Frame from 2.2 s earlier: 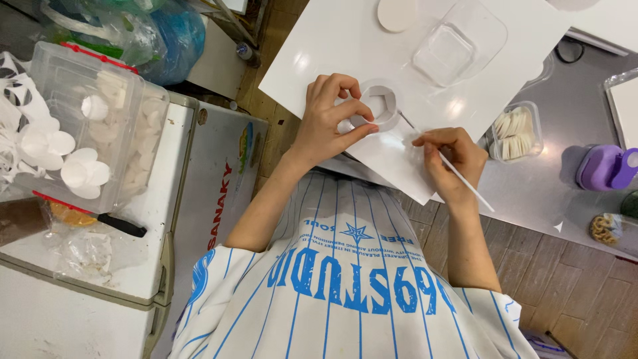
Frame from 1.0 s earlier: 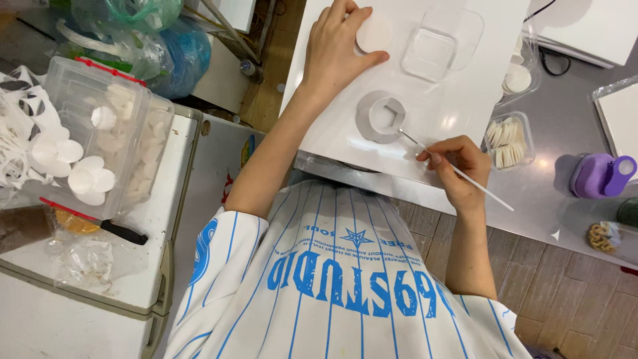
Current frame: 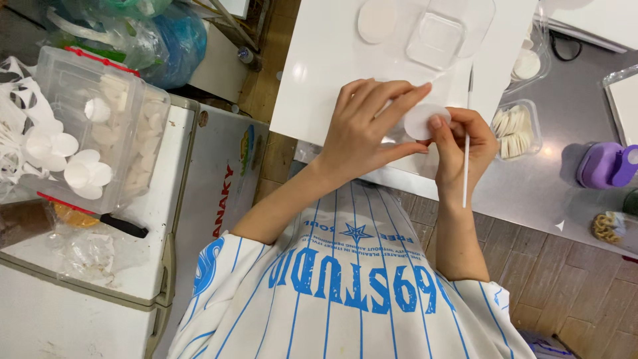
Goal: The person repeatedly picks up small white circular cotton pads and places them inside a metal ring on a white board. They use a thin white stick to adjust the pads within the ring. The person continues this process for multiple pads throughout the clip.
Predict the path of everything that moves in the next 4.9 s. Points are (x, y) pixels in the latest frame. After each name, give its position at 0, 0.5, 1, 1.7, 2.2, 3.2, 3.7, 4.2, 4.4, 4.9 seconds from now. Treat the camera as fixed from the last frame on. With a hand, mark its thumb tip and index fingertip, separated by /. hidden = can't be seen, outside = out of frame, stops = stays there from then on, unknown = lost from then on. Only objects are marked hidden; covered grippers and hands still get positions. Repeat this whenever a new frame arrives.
thin white brush: (468, 140) (450, 135) (428, 125) (427, 122) (427, 120) (450, 107) (473, 35) (454, 166) (444, 171) (468, 166)
white round pad: (425, 122) (398, 133) (372, 126) (372, 127) (371, 127) (386, 122) hidden hidden hidden hidden
left hand: (424, 152)/(421, 93) (363, 118)/(355, 114) (365, 119)/(354, 123) (365, 122)/(355, 129) (365, 123)/(349, 127) (382, 124)/(375, 117) (386, 137)/(377, 127) (383, 133)/(374, 125) (383, 132)/(375, 125) (375, 110)/(372, 103)
right hand: (436, 117)/(438, 115) (413, 125)/(420, 108) (392, 115)/(408, 89) (390, 114)/(410, 87) (388, 115)/(412, 83) (403, 132)/(422, 94) (493, 3)/(483, 25) (431, 147)/(434, 145) (424, 152)/(428, 150) (453, 146)/(459, 146)

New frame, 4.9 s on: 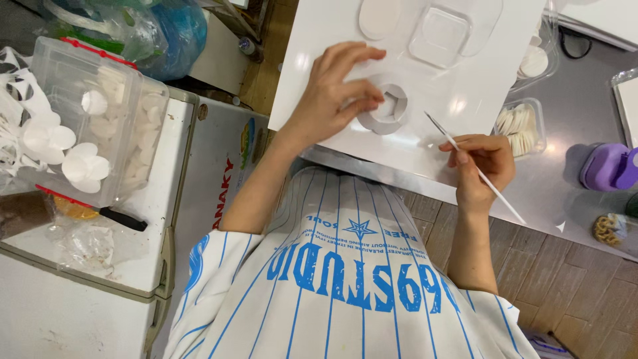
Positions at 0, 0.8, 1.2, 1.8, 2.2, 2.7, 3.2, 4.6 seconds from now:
thin white brush: (475, 168) (482, 151) (461, 136) (431, 124) (429, 122) (433, 118) (432, 112) (517, 76)
white round pad: (379, 17) (378, 39) (414, 124) (375, 132) (375, 132) (372, 132) (380, 125) hidden
left hand: (380, 107)/(378, 100) (390, 68)/(375, 6) (392, 140)/(387, 101) (366, 125)/(355, 130) (364, 126)/(354, 131) (363, 125)/(351, 129) (383, 128)/(370, 123) (378, 132)/(373, 123)
right hand: (459, 147)/(465, 147) (474, 134)/(460, 122) (425, 121)/(431, 111) (392, 120)/(404, 120) (391, 114)/(415, 123) (386, 117)/(414, 123) (397, 128)/(406, 130) (494, 71)/(483, 62)

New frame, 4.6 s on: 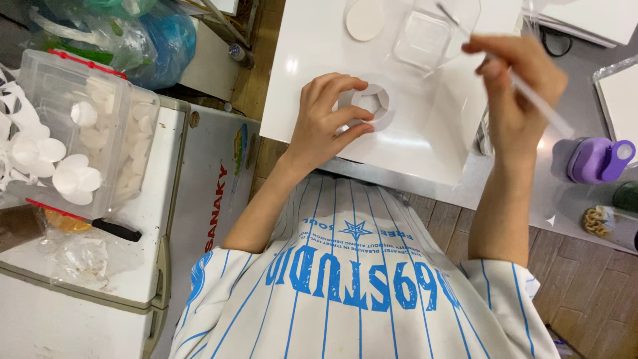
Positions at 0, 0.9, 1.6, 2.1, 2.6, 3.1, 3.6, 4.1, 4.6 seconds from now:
thin white brush: (505, 70) (448, 165) (457, 139) (439, 132) (421, 117) (422, 119) (421, 120) (430, 134) (416, 105)
ring-shaped white paper flower: (369, 106) (368, 104) (364, 87) (364, 87) (364, 87) (364, 87) (364, 87) (364, 87) (375, 93)
white round pad: (365, 19) (365, 19) (371, 13) (397, 121) (369, 116) (367, 118) (366, 118) (372, 116) (373, 115)
left hand: (372, 130)/(367, 122) (375, 126)/(365, 121) (380, 44)/outside (401, 145)/(396, 93) (357, 106)/(342, 87) (355, 111)/(340, 94) (354, 112)/(345, 100) (371, 115)/(366, 112) (378, 113)/(366, 112)
right hand: (483, 66)/(472, 57) (428, 152)/(437, 151) (442, 127)/(447, 113) (410, 134)/(418, 122) (386, 99)/(409, 110) (385, 99)/(410, 112) (384, 99)/(410, 113) (394, 119)/(414, 129) (394, 117)/(405, 118)

